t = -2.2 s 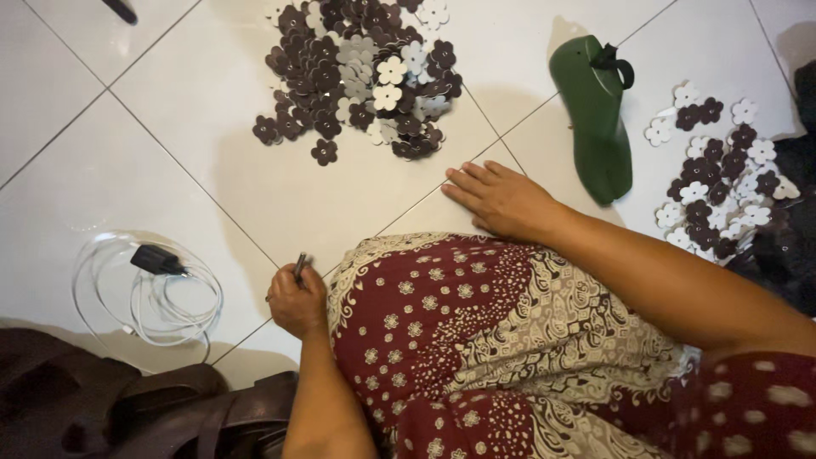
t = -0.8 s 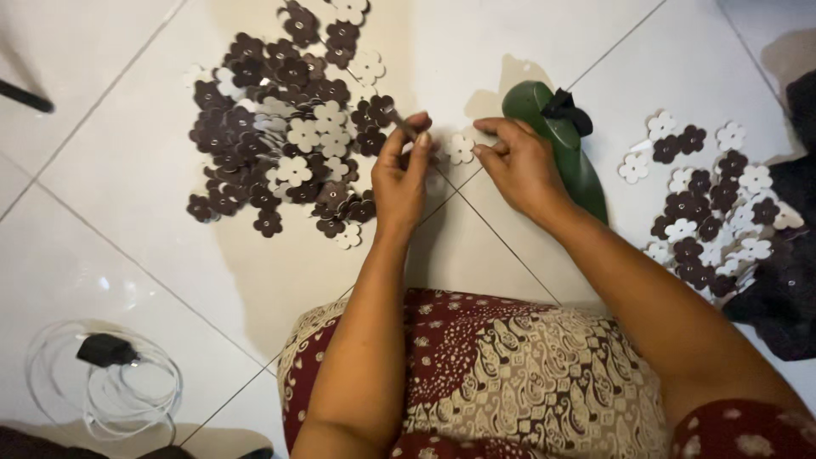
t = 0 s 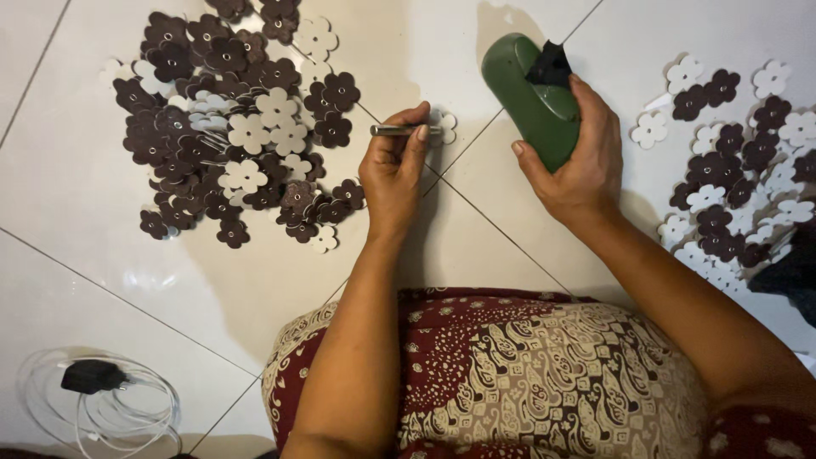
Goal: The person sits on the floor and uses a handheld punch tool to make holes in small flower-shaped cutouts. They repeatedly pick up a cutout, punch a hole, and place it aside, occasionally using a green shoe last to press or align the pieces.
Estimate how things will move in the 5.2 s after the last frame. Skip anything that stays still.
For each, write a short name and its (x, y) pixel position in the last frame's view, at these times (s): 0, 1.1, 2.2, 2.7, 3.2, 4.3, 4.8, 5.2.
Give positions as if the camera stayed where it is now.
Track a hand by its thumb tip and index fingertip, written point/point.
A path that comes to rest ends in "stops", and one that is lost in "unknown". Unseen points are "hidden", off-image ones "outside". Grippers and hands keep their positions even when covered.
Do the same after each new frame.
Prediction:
metal punch tool: (403, 130) (449, 129) (366, 112) (312, 121) (282, 124) (274, 113) (385, 111) (382, 117)
green shoe last: (539, 108) (532, 108) (522, 98) (530, 117) stops
white and brown flower cutout: (442, 125) (442, 125) (442, 125) (434, 130) (584, 156) hidden hidden hidden
white and brown flower cutout: (340, 91) (340, 91) (340, 91) (340, 91) (340, 91) (348, 88) (426, 119) (426, 118)
left hand: (424, 131)/(422, 115) (448, 143)/(452, 101) (383, 112)/(374, 86) (332, 116)/(317, 92) (291, 115)/(272, 87) (288, 106)/(262, 79) (401, 115)/(393, 90) (400, 118)/(396, 104)
right hand: (521, 146)/(579, 86) (522, 162)/(578, 70) (514, 151)/(561, 67) (444, 140)/(427, 107) (590, 170)/(585, 138) (352, 102)/(347, 71) (472, 144)/(453, 117) (455, 152)/(444, 101)

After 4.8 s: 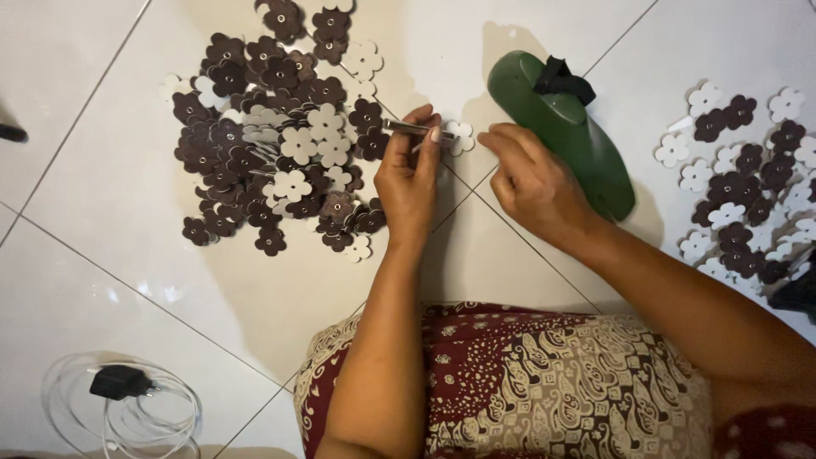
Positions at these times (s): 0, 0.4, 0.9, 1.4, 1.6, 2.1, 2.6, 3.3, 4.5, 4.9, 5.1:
metal punch tool: (418, 130) (415, 136) (416, 137) (426, 136) (442, 140) (464, 135) (457, 130) (446, 124) (270, 155) (280, 146) (298, 136)
green shoe last: (562, 133) (562, 133) (562, 133) (562, 133) (562, 133) (548, 122) (560, 149) (566, 99) (570, 126) stops
white and brown flower cutout: (458, 138) (457, 137) (454, 142) (456, 142) hidden hidden hidden (463, 132) (672, 141) (618, 183) (618, 183)
left hand: (435, 134)/(426, 110) (432, 136)/(428, 123) (434, 137)/(430, 123) (444, 140)/(438, 124) (452, 148)/(450, 122) (459, 148)/(464, 112) (450, 155)/(464, 114) (454, 139)/(447, 110) (283, 146)/(258, 123) (296, 135)/(273, 110) (315, 130)/(294, 104)
right hand: (503, 162)/(486, 136) (482, 170)/(475, 122) (480, 171)/(468, 127) (479, 172)/(468, 127) (477, 173)/(468, 128) (537, 184)/(608, 103) (556, 221)/(606, 121) (556, 176)/(625, 99) (661, 144)/(686, 88) (390, 154)/(380, 119) (387, 152)/(388, 132)

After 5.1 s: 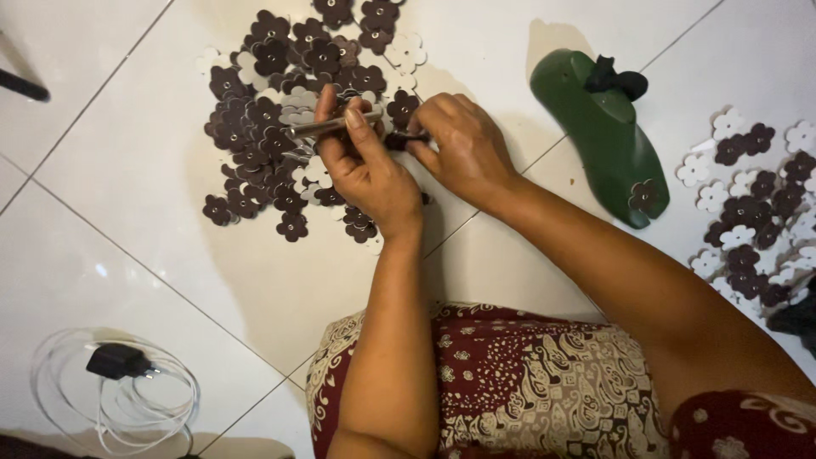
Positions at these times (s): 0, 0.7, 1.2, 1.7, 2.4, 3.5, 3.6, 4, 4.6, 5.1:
metal punch tool: (335, 124) (452, 129) (454, 135) (458, 137) (484, 146) hidden hidden (489, 129) (402, 119) (371, 119)
green shoe last: (603, 135) (603, 135) (603, 135) (603, 135) (603, 135) (568, 144) (594, 142) (592, 116) (603, 136) (603, 136)
white and brown flower cutout: (644, 195) (644, 195) (644, 195) (644, 195) (644, 195) (644, 195) (644, 195) (644, 195) (644, 195) (685, 200)
white and brown flower cutout: (403, 139) (492, 132) (490, 146) (489, 146) hidden hidden hidden (501, 136) (482, 144) (618, 196)
left hand: (354, 119)/(333, 91) (471, 133)/(464, 110) (476, 142)/(470, 121) (478, 143)/(475, 122) (489, 158)/(494, 127) (488, 160)/(497, 138) (494, 154)/(502, 135) (493, 142)/(491, 110) (423, 120)/(408, 94) (393, 112)/(373, 88)
right hand: (416, 148)/(420, 129) (495, 158)/(513, 112) (484, 165)/(494, 123) (484, 164)/(494, 123) (491, 163)/(496, 125) (573, 205)/(637, 133) (572, 198)/(654, 118) (575, 180)/(648, 113) (499, 160)/(487, 130) (609, 208)/(621, 165)

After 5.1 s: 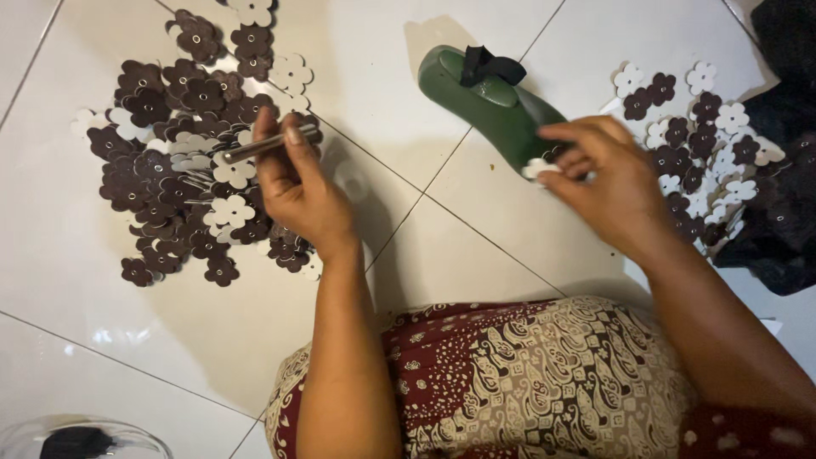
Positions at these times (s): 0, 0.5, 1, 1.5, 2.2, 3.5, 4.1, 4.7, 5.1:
metal punch tool: (270, 143) (178, 172) (203, 155) (309, 121) (363, 138) (392, 145) (422, 143) (379, 141) (351, 140)
green shoe last: (495, 110) (495, 110) (495, 110) (495, 110) (495, 110) (495, 110) (486, 107) (468, 139) (459, 141)
white and brown flower cutout: (601, 161) (641, 157) hidden hidden hidden hidden hidden hidden hidden
white and brown flower cutout: (541, 168) (621, 165) hidden hidden hidden hidden hidden hidden hidden
white and brown flower cutout: (300, 127) (300, 127) (300, 127) (390, 139) (405, 149) (413, 152) hidden hidden hidden
left hand: (290, 131)/(266, 111) (191, 156)/(164, 135) (219, 143)/(188, 120) (330, 117)/(316, 97) (388, 143)/(379, 127) (404, 154)/(399, 133) (418, 155)/(417, 130) (417, 162)/(416, 148) (418, 156)/(414, 140)
right hand: (534, 182)/(535, 138) (629, 171)/(644, 151) (343, 141)/(321, 103) (412, 144)/(412, 138) (415, 173)/(415, 135) (419, 172)/(419, 137) (487, 153)/(529, 72) (506, 197)/(533, 111) (499, 202)/(525, 115)

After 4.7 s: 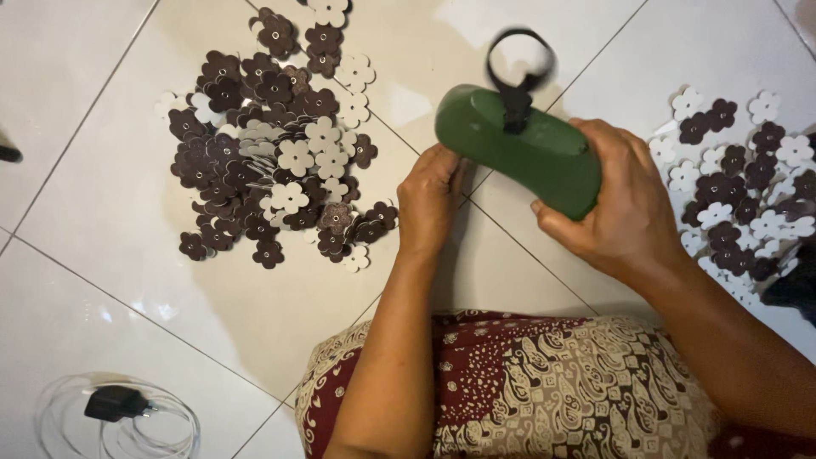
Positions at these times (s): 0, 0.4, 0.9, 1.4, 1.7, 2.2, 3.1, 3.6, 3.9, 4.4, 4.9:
metal punch tool: (429, 145) (402, 142) (369, 138) (367, 138) (324, 141) (271, 145) (316, 127) (433, 140) (426, 144) (430, 149) (461, 157)
green shoe last: (523, 149) (513, 150) (538, 116) (560, 130) stops
white and brown flower cutout: hidden hidden (457, 154) (465, 165) (550, 192) hidden hidden hidden hidden hidden hidden
white and brown flower cutout: (363, 150) (363, 150) (363, 150) (363, 150) (363, 150) (363, 150) (421, 142) (471, 152) (466, 158) (464, 162) hidden
left hand: (461, 168)/(462, 154) (464, 163)/(462, 147) (393, 136)/(388, 121) (386, 133)/(379, 118) (351, 133)/(342, 116) (293, 139)/(278, 115) (338, 122)/(323, 99) (455, 148)/(450, 133) (450, 153)/(445, 136) (452, 159)/(448, 139) (465, 168)/(464, 147)
right hand: (549, 210)/(588, 128) (541, 215)/(580, 130) (541, 155)/(601, 103) (458, 166)/(465, 156) (558, 204)/(553, 167) (633, 169)/(643, 135) (432, 151)/(430, 128) (476, 176)/(483, 136) (468, 179)/(470, 143) stops

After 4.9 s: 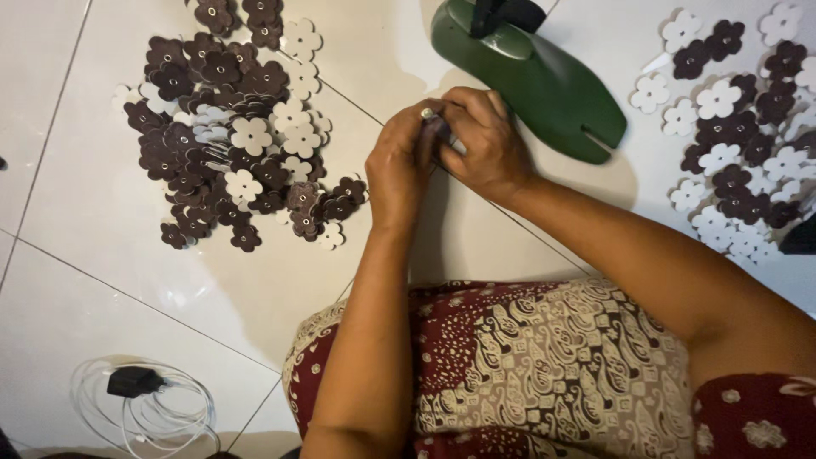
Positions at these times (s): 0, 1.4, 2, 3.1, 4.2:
metal punch tool: (430, 116) (437, 106) (329, 109) (319, 99) (306, 93)
green shoe last: (532, 82) (480, 78) (551, 61) stops
white and brown flower cutout: hidden hidden (427, 113) (564, 141) hidden
left hand: (436, 127)/(431, 104) (435, 124)/(431, 112) (348, 99)/(350, 86) (340, 122)/(349, 112) (326, 118)/(329, 93)
right hand: (441, 138)/(435, 105) (503, 137)/(549, 44) (427, 120)/(418, 78) (546, 161)/(553, 124) (760, 373)/(761, 366)

